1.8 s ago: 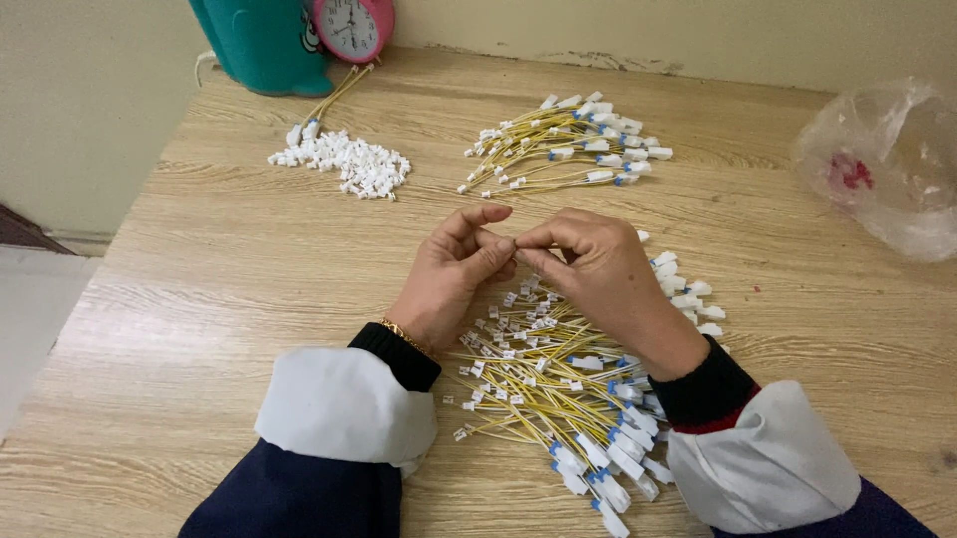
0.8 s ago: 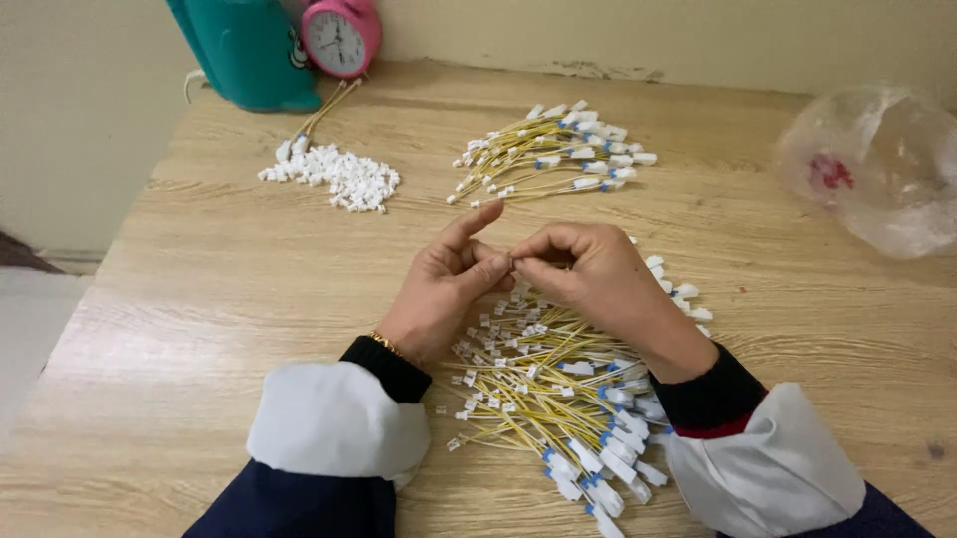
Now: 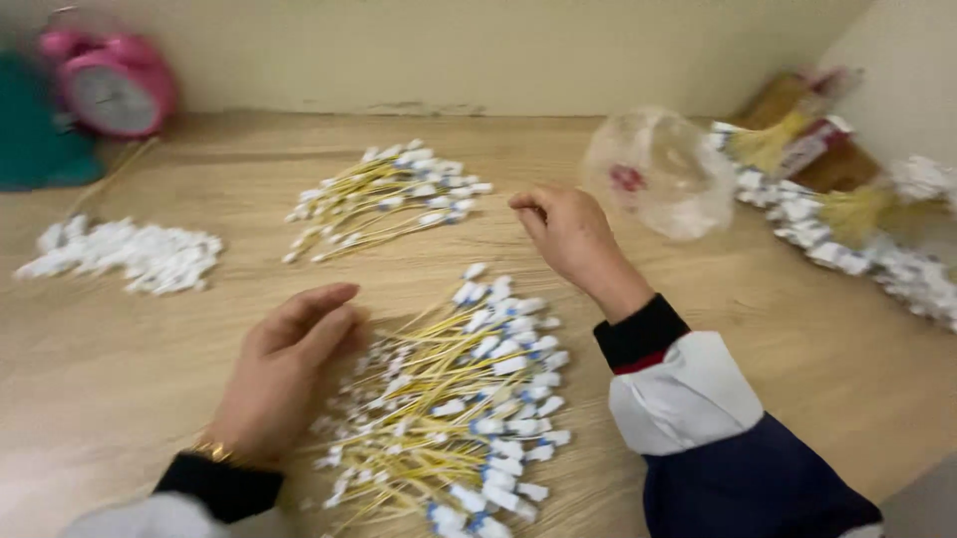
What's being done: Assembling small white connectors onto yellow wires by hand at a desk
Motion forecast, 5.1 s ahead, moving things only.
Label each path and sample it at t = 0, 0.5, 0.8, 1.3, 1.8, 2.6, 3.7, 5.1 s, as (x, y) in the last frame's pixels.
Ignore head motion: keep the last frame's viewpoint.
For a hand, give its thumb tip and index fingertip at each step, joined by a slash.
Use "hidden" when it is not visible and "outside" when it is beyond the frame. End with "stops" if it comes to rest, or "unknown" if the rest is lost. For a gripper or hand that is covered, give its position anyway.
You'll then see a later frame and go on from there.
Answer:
clear plastic bag of red bits: (658, 172) (658, 172) (657, 164) (654, 168) (670, 164) (668, 180) (658, 191) (658, 191)
pinch of tiny red bits: hidden hidden hidden hidden hidden (710, 157) (599, 261) hidden
left hand: (348, 312)/(356, 293) (338, 328)/(342, 307) (318, 346)/(328, 318) (321, 349)/(330, 321) (324, 344)/(333, 319) (341, 324)/(349, 305) (465, 397)/(461, 345) unknown
right hand: (522, 211)/(514, 205) (645, 184)/(631, 180) (621, 186)/(616, 193) (615, 192)/(602, 194) (634, 174)/(629, 172) (679, 163)/(679, 153) (582, 252)/(578, 254) unknown

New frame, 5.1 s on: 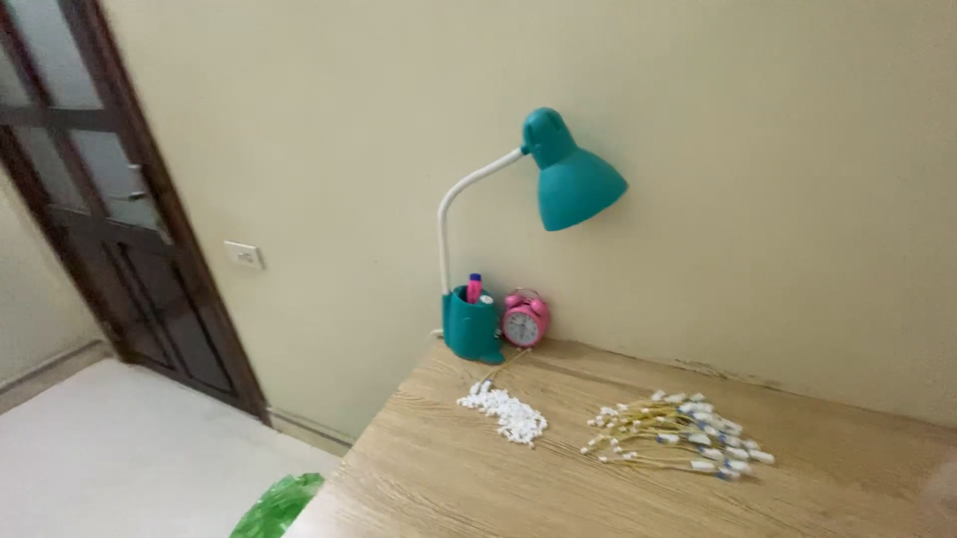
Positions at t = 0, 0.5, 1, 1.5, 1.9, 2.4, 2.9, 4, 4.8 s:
yellow wire with white connectors: hidden hidden hidden (662, 462) (652, 459) (679, 461) (669, 490) (662, 510) (655, 491)

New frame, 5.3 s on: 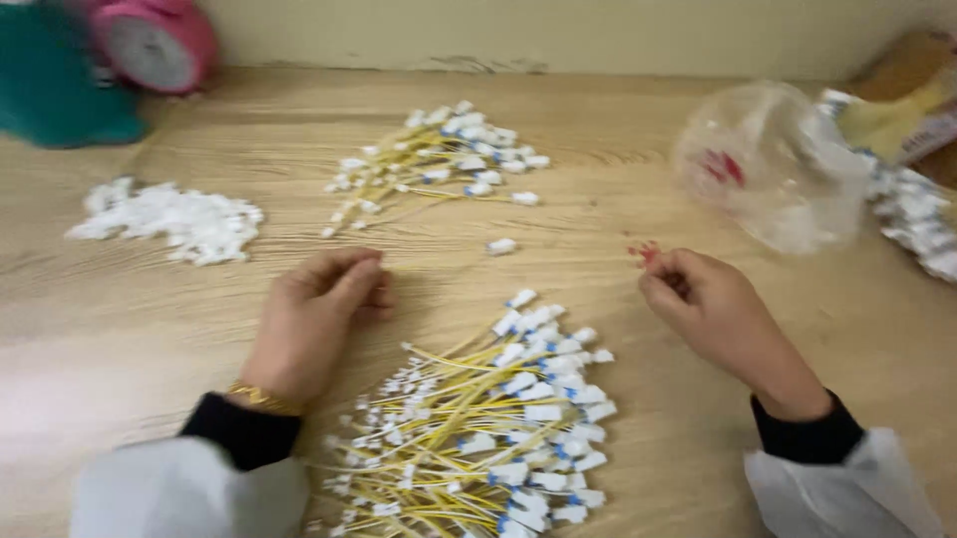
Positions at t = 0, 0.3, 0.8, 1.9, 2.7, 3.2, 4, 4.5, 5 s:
yellow wire with white connectors: (441, 257) (411, 278) (418, 265) (413, 276) (430, 342) stops
left hand: (370, 265)/(376, 259) (384, 266)/(393, 258) (414, 270)/(423, 267) (398, 261)/(415, 271) (401, 270)/(412, 277) (401, 269)/(412, 277) (395, 266)/(404, 258) (398, 265)/(411, 271) (391, 258)/(409, 281)
right hand: (644, 282)/(643, 279) (458, 264)/(457, 255) (423, 255)/(423, 256) (417, 265)/(414, 255) (408, 276)/(390, 268) (409, 276)/(392, 270) (415, 274)/(408, 266) stops

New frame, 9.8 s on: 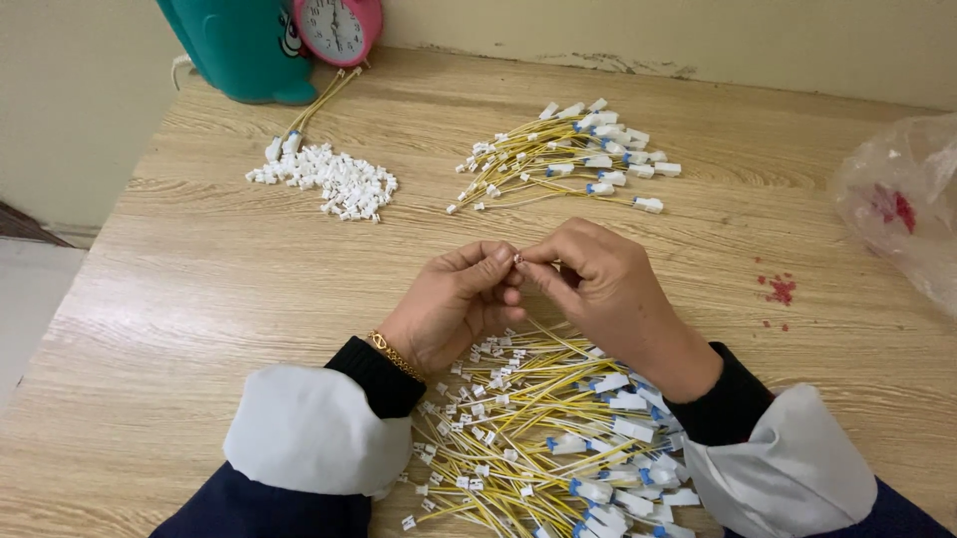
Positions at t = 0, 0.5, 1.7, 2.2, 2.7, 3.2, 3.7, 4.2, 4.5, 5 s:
yellow wire with white connectors: (564, 194) (564, 194) (564, 194) (564, 194) (564, 194) (564, 194) (564, 194) (564, 194) (539, 194) (529, 209)
left hand: (504, 251)/(516, 264) (505, 250)/(517, 263) (508, 250)/(516, 266) (509, 252)/(517, 267) (512, 253)/(521, 265) (514, 260)/(522, 271) (521, 270)/(522, 277) (518, 257)/(515, 285) (513, 254)/(515, 277) (480, 232)/(475, 214)
right hand: (527, 263)/(520, 261) (526, 262)/(522, 258) (529, 265)/(520, 260) (528, 268)/(518, 260) (535, 269)/(526, 257) (535, 268)/(521, 262) (618, 214)/(608, 204) (629, 215)/(631, 193) (593, 199)/(586, 176) (633, 221)/(628, 207)

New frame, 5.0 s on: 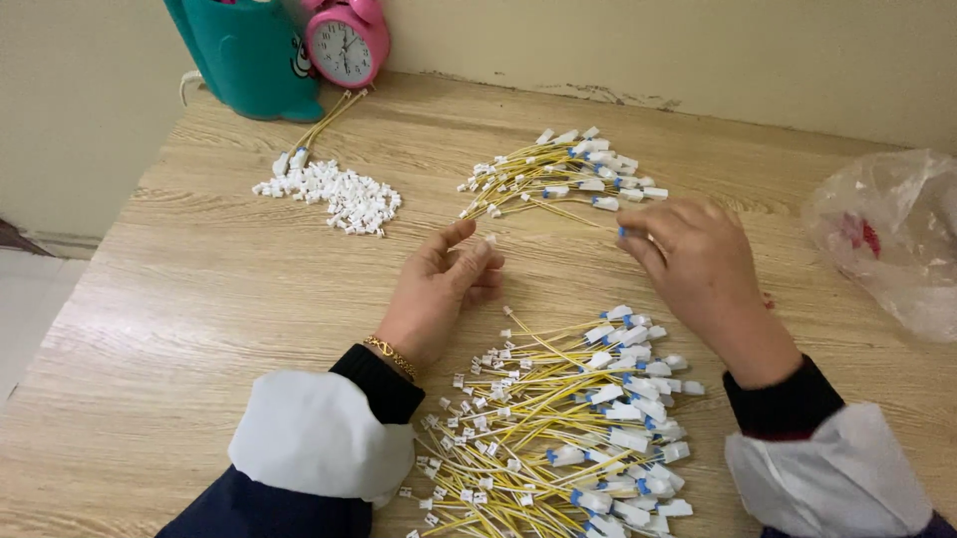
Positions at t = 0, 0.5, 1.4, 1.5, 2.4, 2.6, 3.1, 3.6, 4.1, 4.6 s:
yellow wire with white connectors: (556, 221) (581, 278) (606, 261) (606, 260) (616, 269) (614, 269) (589, 279) (496, 278) (510, 274) (521, 266)
left hand: (482, 247)/(476, 229) (494, 263)/(500, 258) (484, 262)/(482, 248) (483, 263)/(482, 248) (488, 268)/(490, 253) (488, 267)/(492, 254) (515, 276)/(516, 263) (519, 276)/(523, 261) (521, 278)/(525, 270) (511, 272)/(517, 270)
right hand: (625, 239)/(621, 226) (637, 286)/(646, 272) (761, 329)/(758, 318) (769, 345)/(764, 336) (748, 341)/(756, 351) (755, 335)/(759, 345) (640, 265)/(624, 278) (540, 259)/(539, 276) (532, 274)/(532, 285) (536, 266)/(529, 275)

